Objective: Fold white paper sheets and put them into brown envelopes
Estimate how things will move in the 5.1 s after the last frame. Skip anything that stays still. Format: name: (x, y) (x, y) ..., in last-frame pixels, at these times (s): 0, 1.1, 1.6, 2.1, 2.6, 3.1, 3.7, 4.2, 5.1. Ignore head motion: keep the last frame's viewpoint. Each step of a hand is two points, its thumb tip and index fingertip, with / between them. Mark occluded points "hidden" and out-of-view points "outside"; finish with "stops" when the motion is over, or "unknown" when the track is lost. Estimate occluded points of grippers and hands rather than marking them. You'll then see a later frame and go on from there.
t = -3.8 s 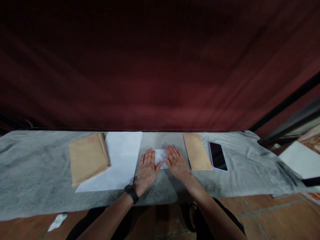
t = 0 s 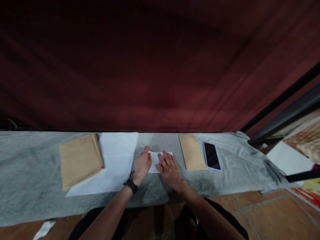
folded white paper sheet: (160, 162) (160, 162) (160, 162) (159, 162) (161, 161) (161, 162) (160, 161) (159, 152) (160, 153)
left hand: (148, 154)/(148, 151) (163, 168)/(158, 156) (158, 167)/(157, 155) (155, 165)/(152, 153) (159, 168)/(157, 156) (159, 168)/(156, 156) (152, 159)/(146, 147) (154, 155)/(153, 157) (149, 150)/(148, 155)
right hand: (159, 166)/(159, 155) (166, 162)/(165, 152) (162, 169)/(160, 158) (165, 166)/(165, 156) (169, 163)/(167, 153) (168, 158)/(166, 150) (167, 154)/(167, 155) (170, 147)/(169, 149) (172, 146)/(174, 152)

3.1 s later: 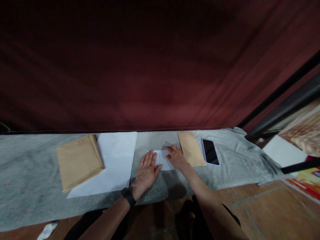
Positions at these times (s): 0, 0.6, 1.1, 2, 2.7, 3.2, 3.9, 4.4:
folded white paper sheet: (161, 160) (160, 160) (158, 151) (159, 151) (162, 159) stops
left hand: (159, 166)/(156, 154) (152, 158)/(145, 146) (154, 154)/(153, 156) (149, 149)/(148, 154) (149, 156)/(148, 152) (154, 160)/(158, 152) (161, 164)/(158, 152) (155, 159)/(156, 149)
right hand: (168, 156)/(166, 148) (167, 152)/(167, 153) (169, 145)/(169, 147) (171, 144)/(174, 150) (173, 153)/(175, 153) (159, 165)/(157, 155) (166, 161)/(165, 151) (169, 155)/(166, 148)

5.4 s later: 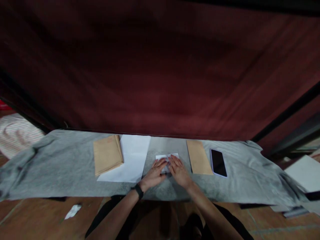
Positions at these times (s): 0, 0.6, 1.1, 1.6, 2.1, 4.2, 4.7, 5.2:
brown envelope: (107, 155) (107, 155) (107, 155) (107, 155) (107, 155) (95, 154) (133, 172) (146, 178)
left hand: (163, 175)/(169, 165) (166, 173)/(163, 161) (166, 174)/(163, 163) (161, 170)/(162, 162) (154, 172)/(154, 161) (96, 167)/(89, 171) (144, 188)/(140, 187) (160, 196)/(158, 193)
right hand: (171, 167)/(169, 159) (169, 167)/(169, 158) (169, 168)/(169, 159) (167, 166)/(166, 158) (166, 165)/(168, 157) (170, 166)/(172, 157) (162, 174)/(162, 166) (166, 184)/(165, 183)

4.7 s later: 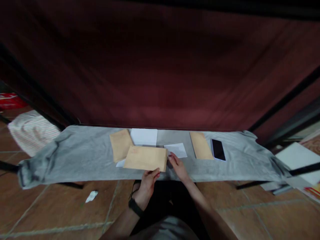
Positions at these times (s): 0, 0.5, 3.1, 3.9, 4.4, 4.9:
folded white paper sheet: (176, 151) (176, 151) (176, 151) (176, 151) (180, 149) (185, 147)
brown envelope: (146, 159) (158, 163) (173, 180) (163, 173) (157, 162) (156, 161)
left hand: (158, 170)/(154, 170) (171, 175)/(168, 174) (161, 185)/(175, 173) (155, 177)/(167, 166) (154, 170)/(153, 152) (154, 171)/(151, 153)
right hand: (171, 159)/(170, 153) (176, 166)/(174, 166) (150, 177)/(151, 171) unknown

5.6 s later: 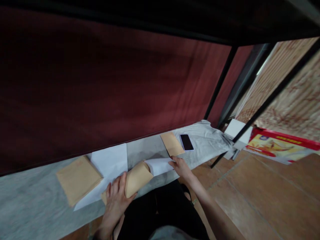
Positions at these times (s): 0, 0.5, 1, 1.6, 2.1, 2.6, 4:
brown envelope: (130, 183) (138, 182) (140, 183) (143, 181) (144, 180) (147, 177) (152, 156)
left hand: (134, 189)/(126, 173) (139, 191)/(133, 173) (142, 194)/(139, 172) (144, 192)/(142, 171) (145, 190)/(143, 170) (146, 188)/(143, 169) (151, 166)/(144, 157)
right hand: (171, 162)/(169, 163) (161, 169)/(160, 172) (156, 173)/(154, 176) (159, 173)/(159, 178) (161, 170)/(161, 173) (161, 169)/(163, 169) (158, 165)/(159, 166)

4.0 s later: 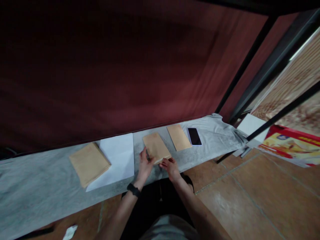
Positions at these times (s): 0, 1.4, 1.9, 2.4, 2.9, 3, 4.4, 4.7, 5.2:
left hand: (155, 158)/(148, 148) (160, 149)/(161, 142) (154, 167)/(156, 160) (151, 167)/(156, 164) (151, 168)/(157, 164) (152, 167)/(156, 164) (155, 165)/(159, 160) (154, 170)/(159, 162) (160, 173)/(162, 162)
right hand: (163, 158)/(164, 159) (165, 164)/(161, 158) (165, 163)/(163, 158) (166, 162)/(163, 161) (165, 163)/(162, 160) (164, 162)/(163, 159) (166, 160)/(163, 159) (160, 172)/(158, 164) (163, 169)/(159, 162)

